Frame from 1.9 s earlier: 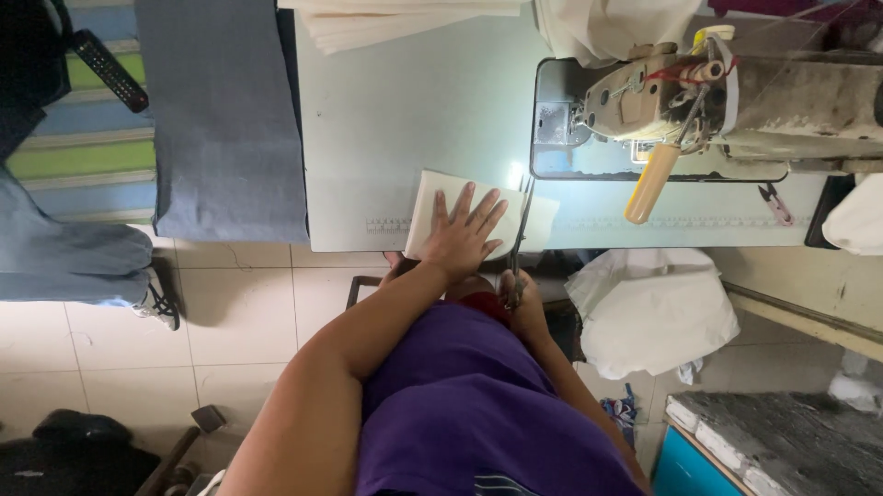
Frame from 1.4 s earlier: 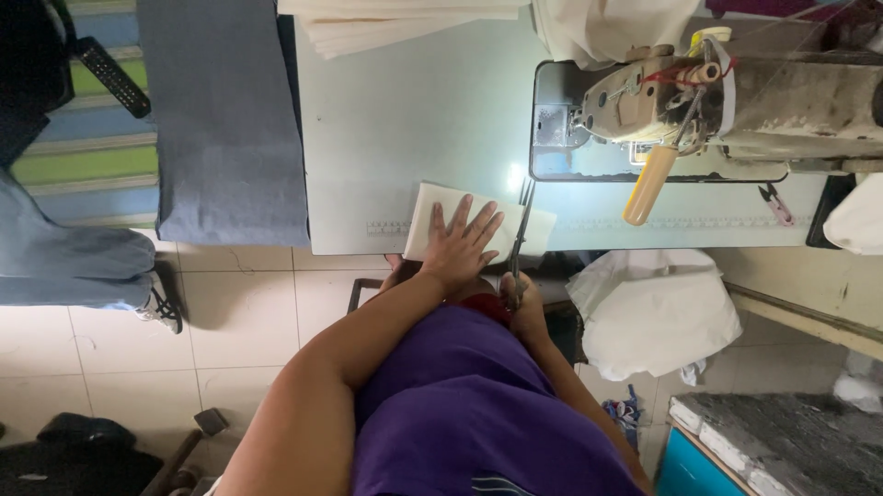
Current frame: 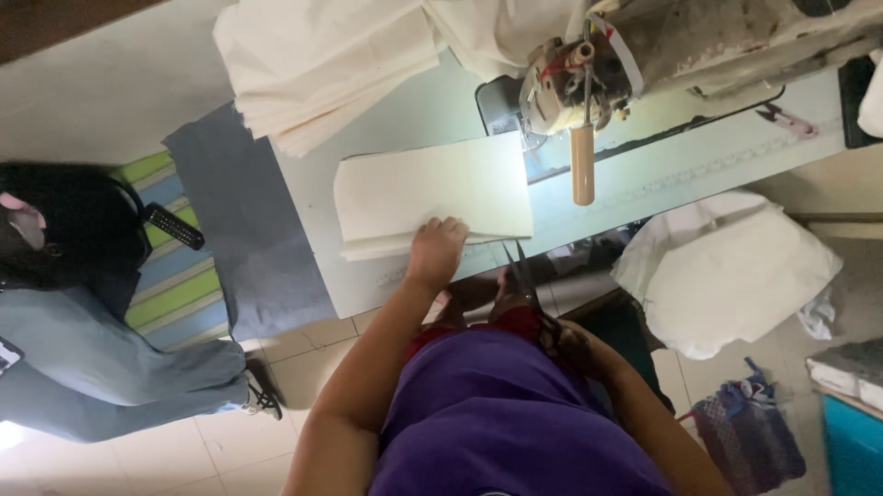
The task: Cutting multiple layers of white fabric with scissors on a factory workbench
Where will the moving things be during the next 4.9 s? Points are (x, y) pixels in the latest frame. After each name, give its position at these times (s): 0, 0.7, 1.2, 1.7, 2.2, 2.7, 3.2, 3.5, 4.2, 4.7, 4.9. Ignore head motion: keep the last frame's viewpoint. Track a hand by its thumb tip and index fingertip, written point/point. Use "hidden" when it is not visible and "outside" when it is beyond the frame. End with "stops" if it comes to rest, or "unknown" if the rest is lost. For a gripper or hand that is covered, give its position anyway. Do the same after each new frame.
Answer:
large metal scissors: (533, 296) (534, 265) (531, 259) (533, 251) (536, 249) (542, 221) (594, 206) (662, 159) (645, 123) stops
small folded white fabric: (435, 196) (437, 193) (435, 199) (438, 206) (440, 222) (444, 227) (442, 240) (305, 109) hidden hidden hidden
large white fabric sheet: (727, 273) (727, 273) (727, 273) (727, 273) (727, 273) (727, 273) (727, 273) (727, 273) (711, 273) (681, 276) (715, 272)
left hand: (468, 236)/(460, 235) (475, 218)/(473, 185) (480, 234)/(481, 201) (482, 245)/(485, 212) (483, 261)/(488, 227) (479, 263)/(480, 228) (461, 257)/(464, 242) (262, 124)/(261, 127) (476, 257)/(475, 229) (492, 278)/(499, 249) (552, 268)/(561, 257)
right hand: (562, 320)/(544, 324) (572, 292)/(535, 297) (565, 277)/(530, 292) (551, 269)/(531, 285) (557, 261)/(534, 277) (567, 246)/(542, 266) (583, 232)/(583, 247) (631, 190)/(656, 198) (706, 223)/(713, 216) (735, 298)/(744, 278) (832, 290)/(824, 280)

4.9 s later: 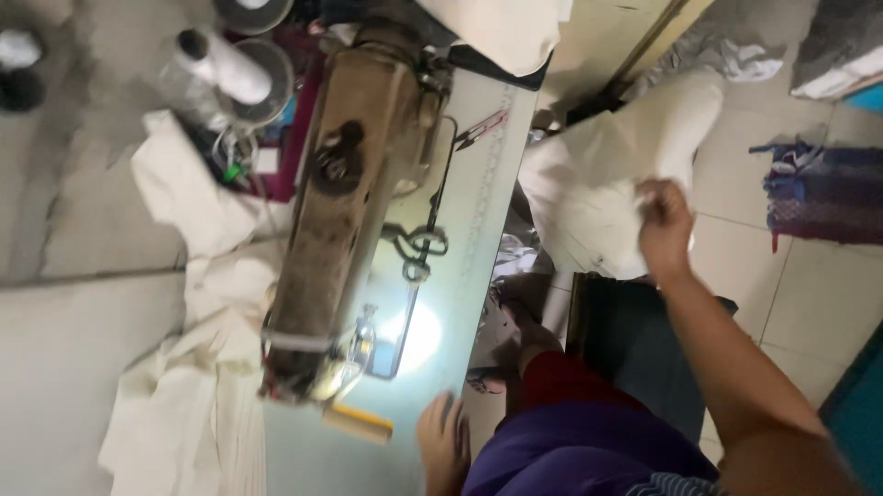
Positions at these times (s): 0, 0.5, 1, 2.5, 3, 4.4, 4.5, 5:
large white fabric sheet: (618, 179) (416, 470) outside (298, 484) (359, 481) (395, 448) (421, 423) (404, 417)
left hand: (467, 418)/(465, 400) (341, 493)/(322, 462) outside outside/(403, 491) outside outside outside outside
right hand: (649, 200)/(634, 203) (458, 454)/(434, 440) outside/(340, 481) (449, 477)/(400, 493) (423, 455)/(419, 444) (403, 361)/(411, 340) (435, 332)/(448, 310) (415, 318)/(399, 299)

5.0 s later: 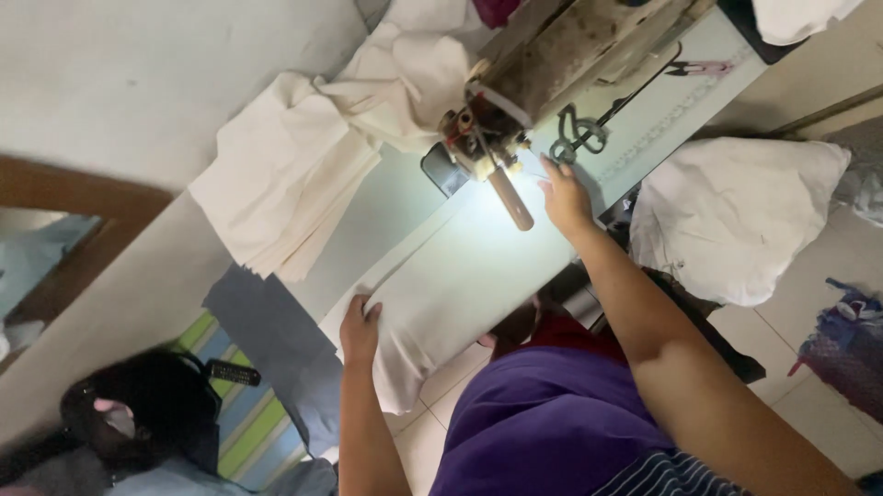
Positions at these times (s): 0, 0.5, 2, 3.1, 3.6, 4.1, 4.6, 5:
large white fabric sheet: (455, 276) (457, 274) (461, 274) (467, 273) (447, 271) (436, 269) (505, 229) (494, 234)
left hand: (380, 303)/(373, 300) (382, 289)/(373, 291) (388, 291)/(379, 301) (399, 302)/(378, 299) (394, 287)/(385, 270) (451, 275)/(443, 247) (498, 260)/(491, 232) (320, 368)/(300, 368)
right hand: (540, 188)/(537, 163) (548, 173)/(552, 162) (547, 165)/(540, 158) (510, 209)/(505, 185) (501, 210)/(502, 189) (539, 215)/(535, 204) (502, 224)/(489, 199) (532, 192)/(521, 165)

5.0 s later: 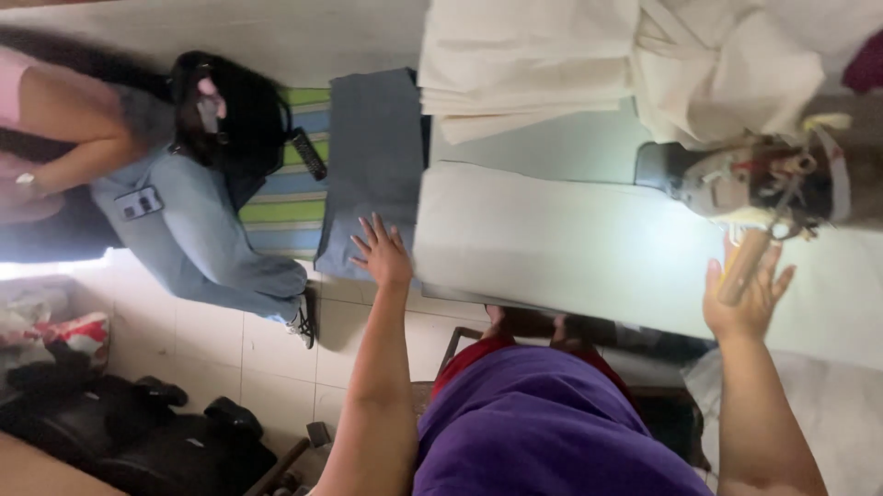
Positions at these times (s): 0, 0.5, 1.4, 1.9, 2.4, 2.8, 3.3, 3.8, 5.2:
large white fabric sheet: (635, 262) (624, 241) (624, 260) (629, 269) (590, 264) (524, 222) (565, 219) (568, 227) (576, 229)
left hand: (401, 227)/(384, 211) (430, 177)/(411, 157) (563, 272)/(570, 241) (436, 250)/(436, 245) (377, 239)/(394, 228) (336, 214)/(327, 195) (549, 290)/(565, 276) (534, 310)/(546, 276) (507, 318)/(525, 287)
right hand: (712, 264)/(728, 233) (733, 259)/(760, 240) (600, 265)/(604, 236) (633, 276)/(635, 247) (599, 269)/(602, 238) (532, 228)/(534, 200) (584, 239)/(579, 219) (539, 243)/(557, 246) (597, 262)/(597, 254)

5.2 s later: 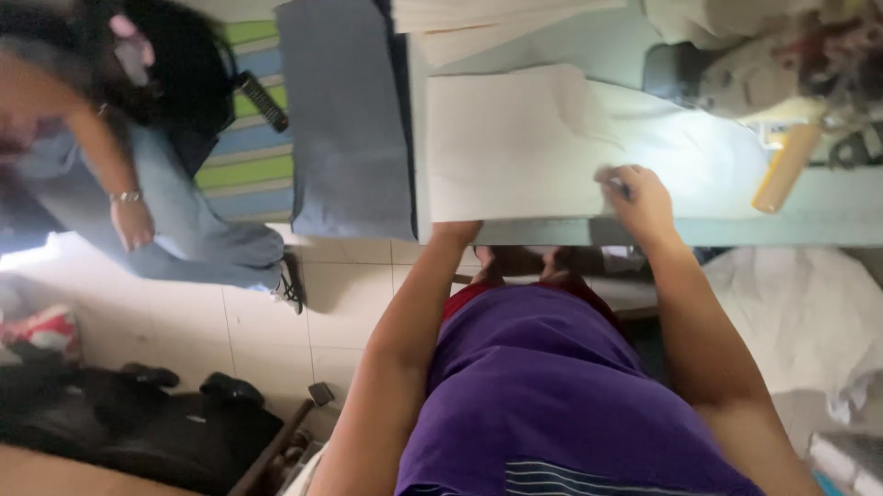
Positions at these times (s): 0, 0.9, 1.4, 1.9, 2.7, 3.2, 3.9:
large white fabric sheet: (579, 152) (557, 146) (575, 154) (577, 158) (571, 146) stops
left hand: (510, 256)/(527, 221) (417, 184)/(426, 156) (426, 196)/(433, 166) (429, 196)/(437, 164) (428, 195)/(427, 156) (428, 193)/(426, 154) (426, 208)/(406, 177)
right hand: (603, 186)/(603, 177) (615, 181)/(620, 150) (621, 179)/(637, 173) (602, 217)/(622, 204) (596, 195)/(601, 189) stops

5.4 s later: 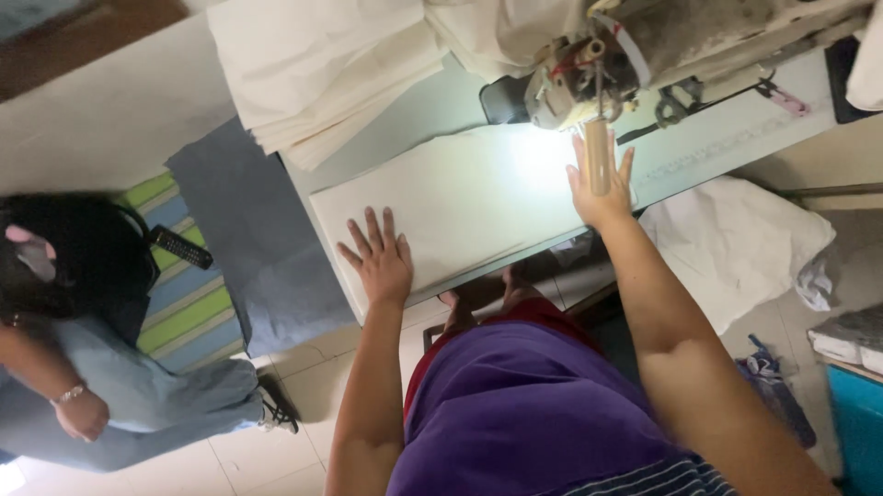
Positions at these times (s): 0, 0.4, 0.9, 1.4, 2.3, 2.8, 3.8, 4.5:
large white fabric sheet: (466, 204) (473, 201) (472, 201) (472, 202) (466, 199) (453, 193) (459, 201) (453, 224)
left hand: (403, 239)/(388, 211) (382, 301)/(341, 275) (371, 309)/(342, 289) (376, 309)/(345, 289) (363, 298)/(354, 269) (345, 298)/(340, 267) (356, 298)/(346, 262) (431, 230)/(424, 203)
right hand: (573, 171)/(577, 139) (526, 218)/(531, 220) (516, 235)/(530, 218) (517, 237)/(530, 223) (516, 241)/(507, 216) (504, 233)/(489, 206) (516, 231)/(496, 210) (666, 137)/(664, 119)

